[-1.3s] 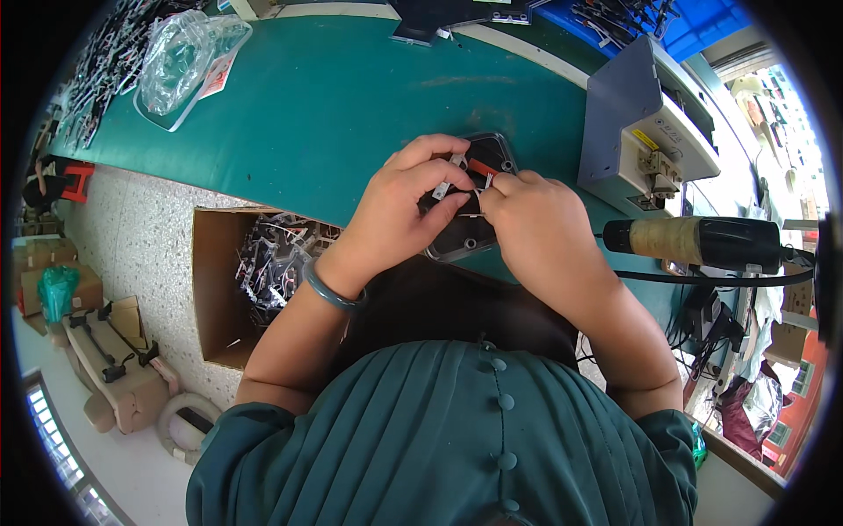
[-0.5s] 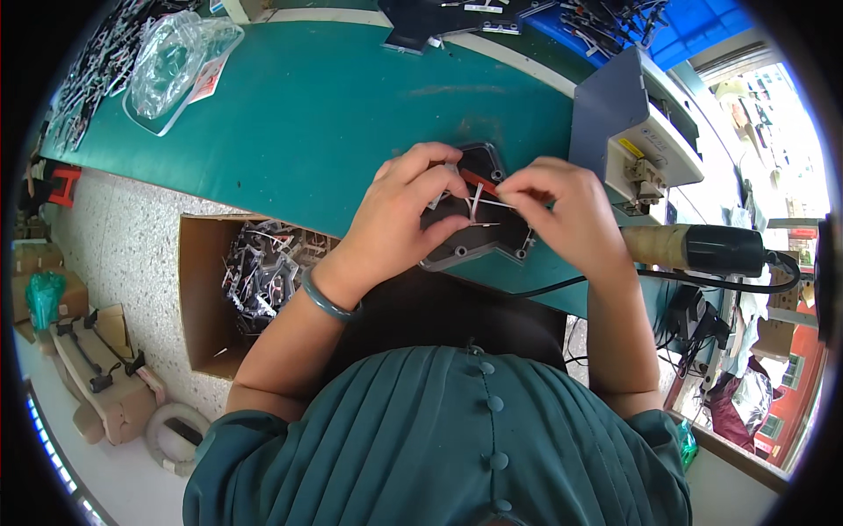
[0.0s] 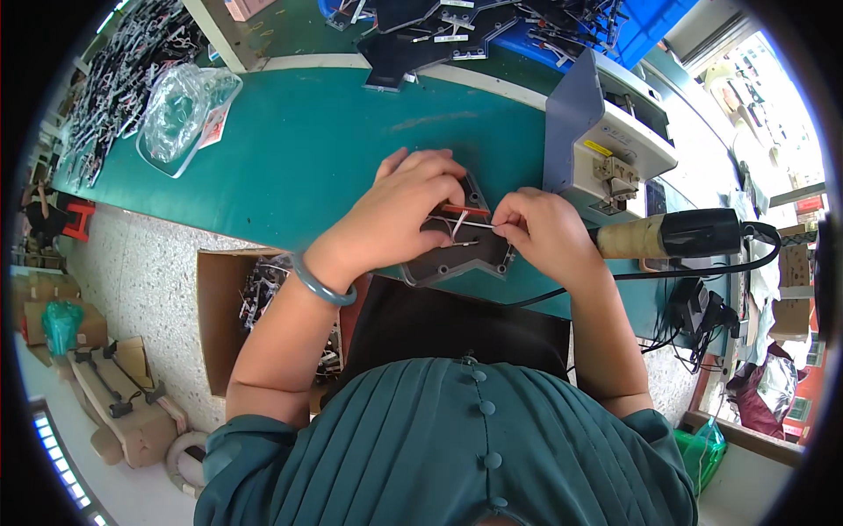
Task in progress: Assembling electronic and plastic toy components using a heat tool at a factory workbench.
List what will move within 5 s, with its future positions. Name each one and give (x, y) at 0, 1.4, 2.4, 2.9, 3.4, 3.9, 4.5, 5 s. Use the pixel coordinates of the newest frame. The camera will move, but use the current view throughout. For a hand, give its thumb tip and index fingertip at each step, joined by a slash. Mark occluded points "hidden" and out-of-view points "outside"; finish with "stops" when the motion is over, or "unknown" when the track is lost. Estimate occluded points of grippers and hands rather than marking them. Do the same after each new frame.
black plastic housing with wired circuit boards: (457, 229) (464, 242) (458, 243) (472, 240) (463, 240) (454, 245) (463, 243) (470, 242)
corded electric screwdriver with taped grip: (661, 237) (661, 237) (661, 237) (661, 237) (726, 249) (719, 165) (725, 173) (713, 189)
left hand: (440, 239)/(453, 209) (462, 261)/(463, 218) (464, 262)/(459, 204) (461, 257)/(465, 220) (448, 254)/(454, 220) (435, 257)/(442, 222) unknown
right hand: (503, 228)/(507, 221) (500, 221)/(498, 213) (493, 244)/(491, 232) (692, 334)/(709, 320) (721, 254)/(724, 187) (740, 169)/(706, 117) (749, 211)/(705, 126) (746, 207)/(696, 137)

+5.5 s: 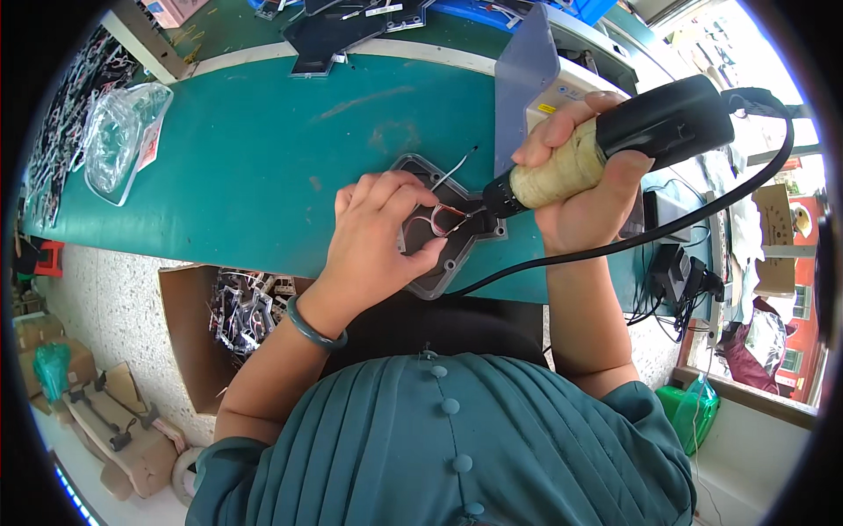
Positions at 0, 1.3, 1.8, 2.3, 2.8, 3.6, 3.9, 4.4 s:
black plastic housing with wired circuit boards: (443, 225) (430, 228) (411, 225) (441, 231) (458, 234) stops
corded electric screwdriver with taped grip: (603, 145) (593, 145) (675, 114) (675, 149) (570, 115) (563, 109) (559, 105) (531, 121)
left hand: (430, 242)/(431, 204) (413, 244)/(418, 213) (399, 247)/(410, 236) (421, 253)/(423, 179) (442, 259)/(441, 172) (449, 262)/(448, 174) stops
right hand: (658, 171)/(578, 96) (576, 162)/(550, 108) (686, 115)/(647, 64) (724, 173)/(660, 93) (602, 121)/(535, 74) (600, 106)/(531, 71) (589, 106)/(524, 67) (479, 147)/(469, 105)

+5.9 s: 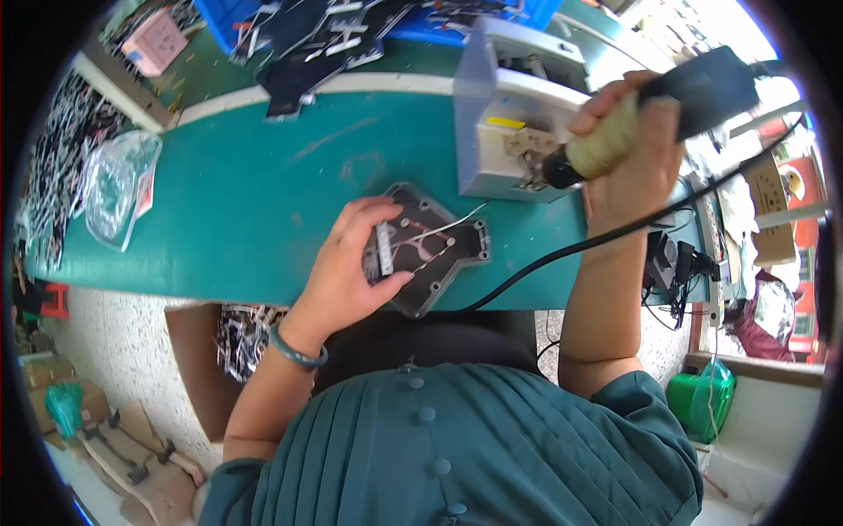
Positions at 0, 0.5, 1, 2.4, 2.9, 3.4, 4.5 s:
black plastic housing with wired circuit boards: (425, 247) (429, 253) (434, 246) (193, 211) (174, 209) stops
black plastic housing with wired circuit boards: (294, 82) (294, 82) (294, 82) (294, 82) (304, 71) (217, 49) (345, 231)
corded electric screwdriver with taped grip: (645, 117) (564, 179) (561, 167) (597, 188) (576, 190) (572, 183) (613, 204)
left hand: (400, 274)/(397, 209) (417, 267)/(423, 205) (425, 261)/(430, 201) (205, 236)/(184, 206) (301, 122)/(283, 96) (179, 104)/(179, 83) (326, 217)/(339, 196)
right hand: (665, 106)/(620, 77) (613, 220)/(513, 133) (602, 196)/(518, 130) (612, 212)/(583, 159) (569, 212)/(552, 165) (546, 200)/(546, 164) (389, 262)/(374, 231)

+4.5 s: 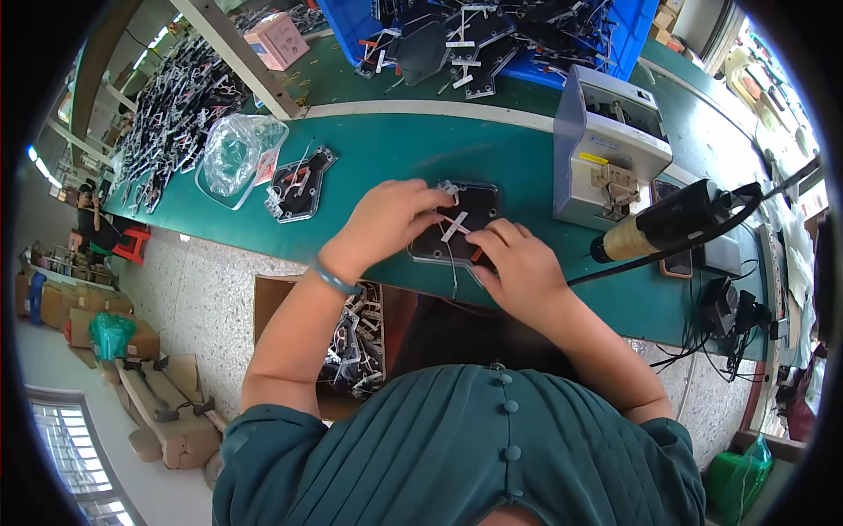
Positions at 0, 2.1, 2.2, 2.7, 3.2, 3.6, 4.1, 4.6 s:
black plastic housing with wired circuit boards: (456, 226) (479, 237) (478, 234) (477, 232) (481, 248) (484, 247) (478, 254) (471, 258)
left hand: (432, 224)/(445, 208) (467, 250)/(470, 242) (461, 246)/(468, 240) (469, 254)/(472, 246) (468, 255)/(482, 234) (469, 252)/(481, 228) (466, 253)/(485, 228) (471, 255)/(491, 229)
right hand: (480, 271)/(472, 240) (518, 260)/(519, 262) (529, 264)/(522, 253) (512, 272)/(494, 246) (518, 246)/(514, 236) (521, 239)/(517, 233) (518, 252)/(514, 243) (512, 263)/(508, 256)

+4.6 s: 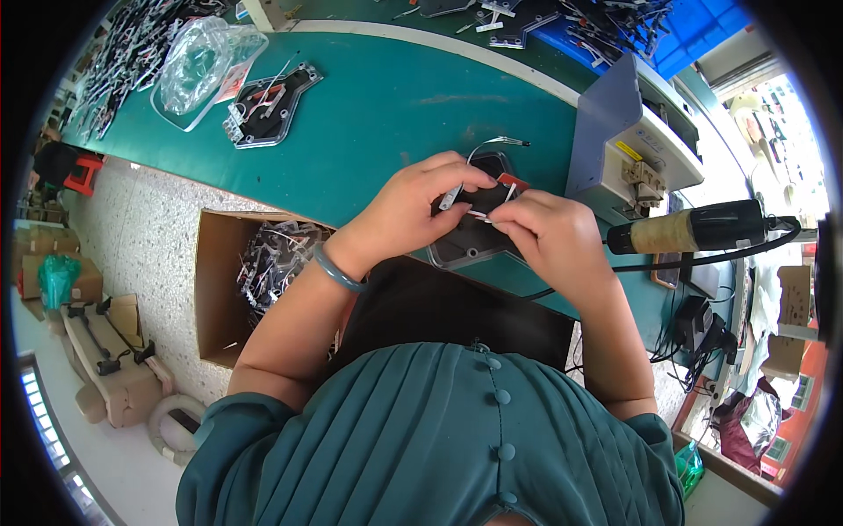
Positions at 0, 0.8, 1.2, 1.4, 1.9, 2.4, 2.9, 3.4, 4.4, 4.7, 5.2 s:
black plastic housing with wired circuit boards: (474, 213) (472, 212) (484, 216) (485, 214) (483, 214) (480, 213) (490, 211) (497, 215) (504, 214) (506, 217) (512, 220)
corded electric screwdriver with taped grip: (688, 230) (688, 230) (688, 230) (688, 230) (688, 230) (688, 230) (688, 230) (688, 216) (739, 213) (685, 179) (671, 165)
left hand: (459, 207)/(490, 183) (463, 215)/(500, 177) (469, 226)/(494, 170) (472, 229)/(489, 173) (473, 228)/(489, 176) (474, 227)/(488, 166) (472, 230)/(490, 192) (477, 228)/(508, 210) (488, 219)/(511, 200) (496, 226)/(514, 206) (502, 233)/(520, 210)
right hand: (505, 224)/(502, 216) (497, 231)/(485, 224) (510, 192)/(508, 182) (520, 207)/(520, 203) (518, 204)/(517, 202) (517, 205)/(517, 204) (520, 234)/(519, 222) (635, 222)/(681, 176) (752, 243)/(719, 155) (711, 217)/(651, 131) (670, 192)/(624, 130)

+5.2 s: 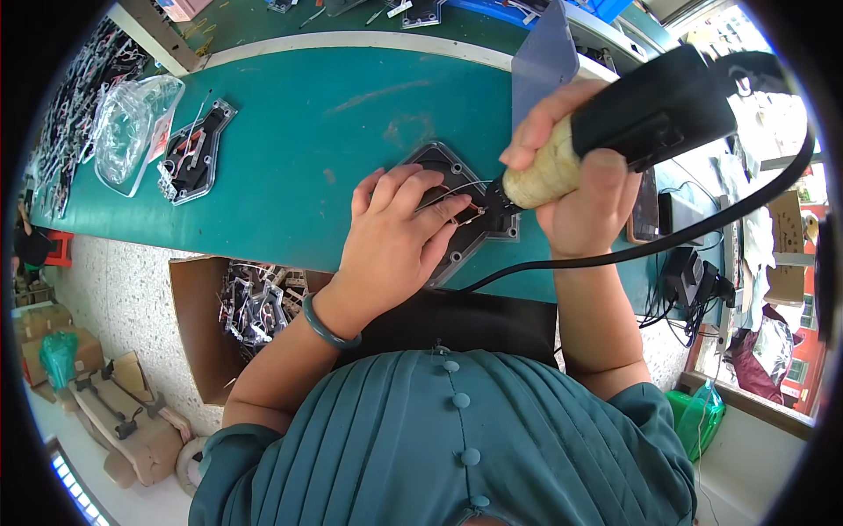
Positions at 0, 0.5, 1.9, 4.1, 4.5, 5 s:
black plastic housing with wired circuit boards: (456, 213) (455, 214) (455, 212) (487, 231) stops
corded electric screwdriver with taped grip: (595, 135) (583, 127) (565, 110) (622, 131) (616, 131) (655, 156)
left hand: (449, 229)/(462, 201) (447, 229)/(461, 200) (449, 227)/(462, 199) (469, 252)/(469, 179) (474, 255)/(473, 180) (478, 238)/(482, 200)
right hand: (609, 163)/(548, 94) (566, 187)/(517, 92) (511, 162)/(494, 107) (672, 136)/(591, 89) (669, 137)/(591, 91) (739, 204)/(651, 102)

